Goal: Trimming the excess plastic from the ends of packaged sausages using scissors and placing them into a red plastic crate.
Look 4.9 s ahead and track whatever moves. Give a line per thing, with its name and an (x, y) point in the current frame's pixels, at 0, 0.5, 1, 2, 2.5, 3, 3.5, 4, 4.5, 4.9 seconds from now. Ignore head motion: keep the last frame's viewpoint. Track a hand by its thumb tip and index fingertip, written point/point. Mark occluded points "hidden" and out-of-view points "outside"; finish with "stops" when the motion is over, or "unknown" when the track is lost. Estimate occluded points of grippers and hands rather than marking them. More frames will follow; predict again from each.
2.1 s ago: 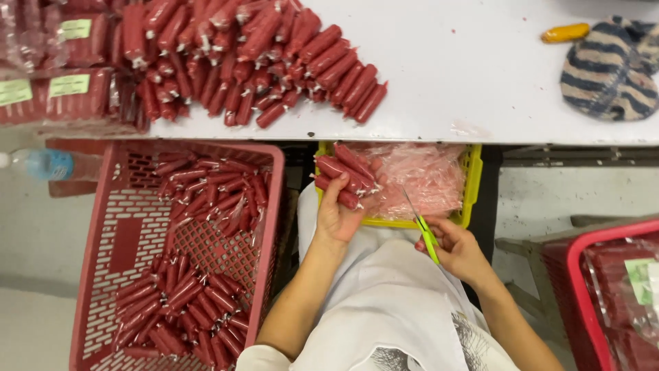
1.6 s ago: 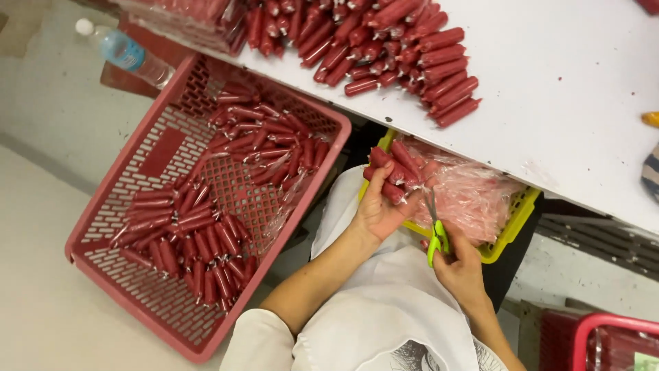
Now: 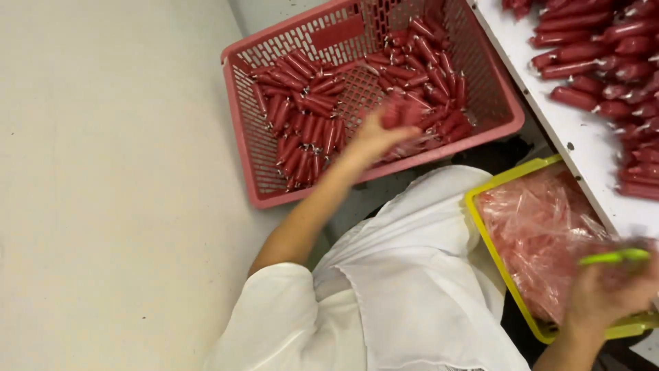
green-handled scissors: (623, 256) (538, 233) (540, 227) (564, 245) (558, 262) (554, 258) (553, 262) (544, 242) (572, 265) (543, 261)
bunch of red wrapped sausages: (402, 113) (281, 122) hidden hidden hidden hidden hidden hidden hidden hidden
bunch of red wrapped sausages: hidden hidden hidden (424, 99) (451, 107) (440, 100) (461, 114) (457, 117) (460, 113) (473, 91)
left hand: (417, 132)/(406, 111) (298, 139)/(276, 113) (313, 137)/(281, 95) (414, 104)/(422, 105) (454, 116)/(446, 109) (437, 115)/(438, 111) (462, 139)/(467, 108) (460, 134)/(464, 106) (472, 130)/(474, 108) (477, 92)/(495, 72)
right hand: (617, 246)/(635, 249) (531, 246)/(542, 221) (534, 246)/(544, 215) (557, 261)/(575, 238) (555, 278)/(573, 256) (554, 276)/(568, 253) (551, 280)/(568, 258) (537, 261)/(558, 239) (551, 264)/(578, 259) (520, 267)/(551, 256)

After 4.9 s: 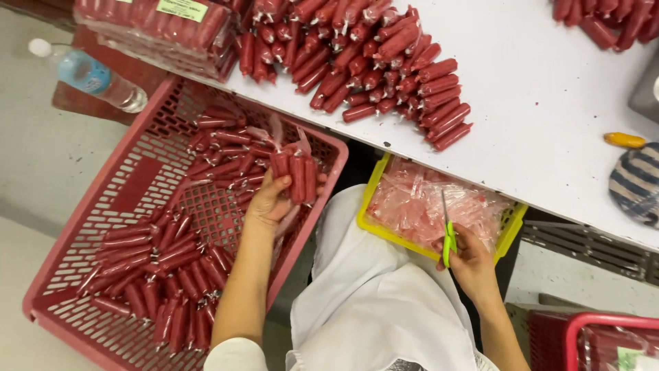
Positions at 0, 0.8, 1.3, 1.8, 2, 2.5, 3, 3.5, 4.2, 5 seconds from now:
green-handled scissors: (449, 232) (458, 266) (456, 264) (457, 262) (458, 263) (460, 264) (466, 264) (474, 263) (479, 278) (456, 248)
bunch of red wrapped sausages: (295, 177) (432, 211) (441, 217) (442, 228) (441, 229) (440, 232) (439, 233) (440, 235) (448, 208) (473, 180)
left hand: (299, 179)/(298, 149) (438, 238)/(442, 190) (446, 242)/(454, 196) (443, 253)/(459, 217) (444, 254)/(456, 215) (442, 256)/(452, 219) (437, 252)/(450, 219) (439, 252)/(456, 224) (452, 207)/(461, 191) (486, 179)/(469, 157)
right hand: (441, 250)/(450, 224) (451, 280)/(456, 252) (452, 282)/(457, 253) (452, 280)/(460, 250) (452, 279)/(459, 250) (453, 278)/(458, 253) (459, 280)/(463, 253) (467, 278)/(470, 253) (464, 290)/(474, 259) (455, 268)/(462, 239)

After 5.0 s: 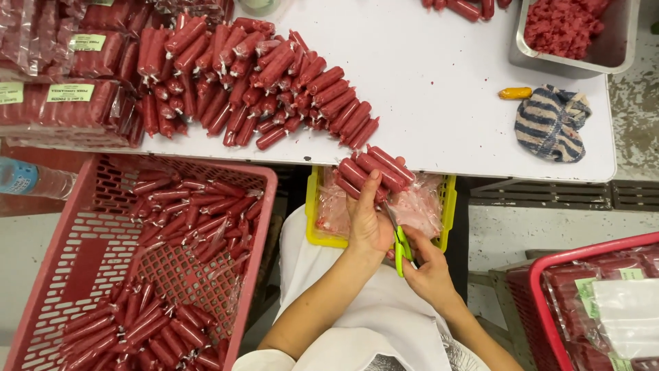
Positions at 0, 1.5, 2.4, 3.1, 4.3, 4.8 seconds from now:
green-handled scissors: (398, 239) (403, 235) (411, 243) (368, 200) (374, 188) (394, 192)
bunch of red wrapped sausages: (373, 174) (369, 180) (365, 184) (266, 233) outside (103, 370)
left hand: (379, 171)/(367, 154) (373, 167)/(362, 166) (373, 172)/(357, 170) (254, 232)/(275, 215) (118, 363)/outside (225, 261)/(228, 249)
right hand: (403, 258)/(401, 229) (393, 250)/(395, 229) (404, 260)/(399, 239) (378, 209)/(365, 190) (388, 204)/(370, 177) (400, 199)/(386, 179)

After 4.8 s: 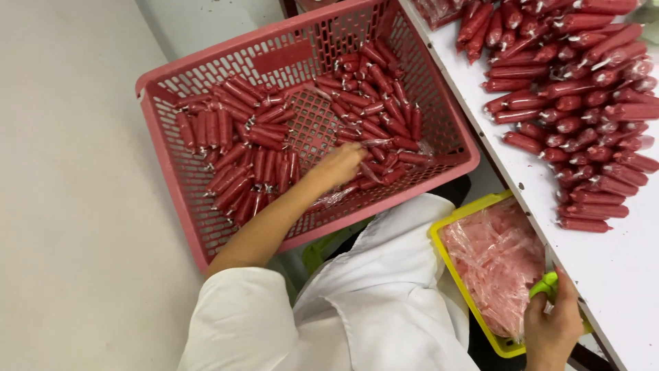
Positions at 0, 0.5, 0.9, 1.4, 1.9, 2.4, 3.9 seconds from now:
green-handled scissors: (547, 282) (523, 282) (511, 282) (507, 279) (499, 282) (493, 279) (493, 277)
left hand: (353, 163)/(363, 159) (357, 140)/(356, 130) (306, 132)/(308, 119) (347, 144)/(354, 127) (351, 149)/(354, 142) (353, 162)/(351, 132) (392, 174)/(391, 161)
right hand: (541, 291)/(559, 270) (514, 298)/(533, 275) (508, 296)/(522, 276) (506, 295)/(516, 276) (500, 300)/(510, 278) (491, 294)/(503, 273) (491, 295)/(504, 274)

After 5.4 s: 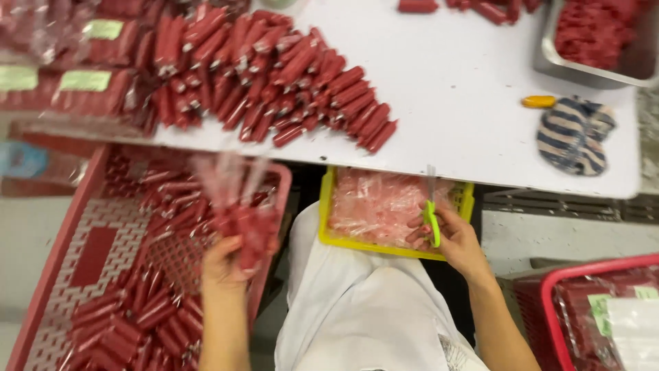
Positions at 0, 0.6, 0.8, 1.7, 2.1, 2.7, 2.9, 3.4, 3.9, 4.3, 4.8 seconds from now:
green-handled scissors: (430, 212) (469, 208) (529, 195) (420, 250) (421, 256) (425, 250) (427, 253) (436, 265) (430, 264) (429, 260) (432, 254)
bunch of red wrapped sausages: (247, 229) (365, 232) (380, 223) (387, 215) (393, 215) (396, 221) (396, 224) (392, 237) (396, 245) stops
left hand: (246, 234)/(250, 204) (358, 242)/(387, 215) (388, 233)/(390, 208) (418, 248)/(402, 206) (418, 252)/(406, 214) (413, 263)/(408, 225) (408, 265)/(407, 226) (388, 265)/(403, 223) (381, 258)/(416, 221) (385, 231)/(419, 220) (389, 240)/(424, 224)
right hand: (422, 228)/(421, 203) (467, 225)/(453, 199) (496, 208)/(504, 188) (421, 272)/(419, 241) (424, 277)/(419, 247) (425, 271)/(423, 239) (429, 270)/(423, 240) (434, 282)/(427, 251) (432, 283)/(424, 251) (429, 281)/(424, 250) (428, 270)/(426, 238)

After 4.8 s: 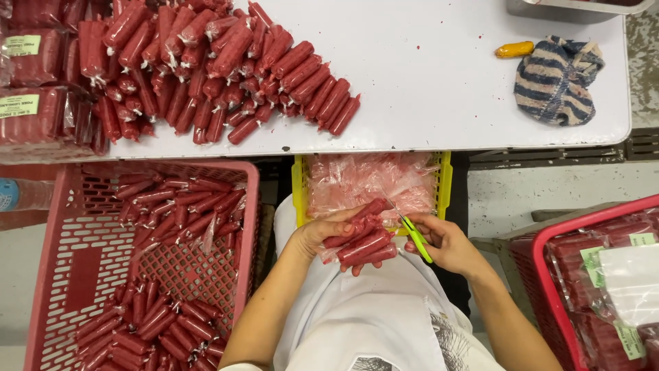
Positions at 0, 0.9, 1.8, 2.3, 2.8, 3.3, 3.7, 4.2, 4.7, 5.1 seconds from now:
green-handled scissors: (411, 231) (392, 214) (384, 211) (382, 211) (381, 208) (395, 206) (380, 217) (372, 213) stops
bunch of red wrapped sausages: (362, 236) (348, 175) (330, 165) (330, 168) (332, 171) (330, 174) (218, 235) outside outside outside
left hand: (355, 228)/(393, 204) (341, 188)/(350, 148) (316, 169)/(329, 146) (327, 171)/(328, 150) (338, 168)/(330, 153) (332, 173)/(322, 161) (231, 255)/(215, 230) (108, 368)/outside (118, 340)/(65, 354) (183, 220)/(178, 214)
right hand: (409, 248)/(404, 216) (373, 219)/(393, 192) (372, 228)/(384, 200) (382, 224)/(371, 208) (382, 223)/(371, 209) (393, 213)/(387, 209) (385, 232)/(384, 225) (371, 230)/(371, 217) (369, 229)/(370, 215) (367, 232)/(364, 216)

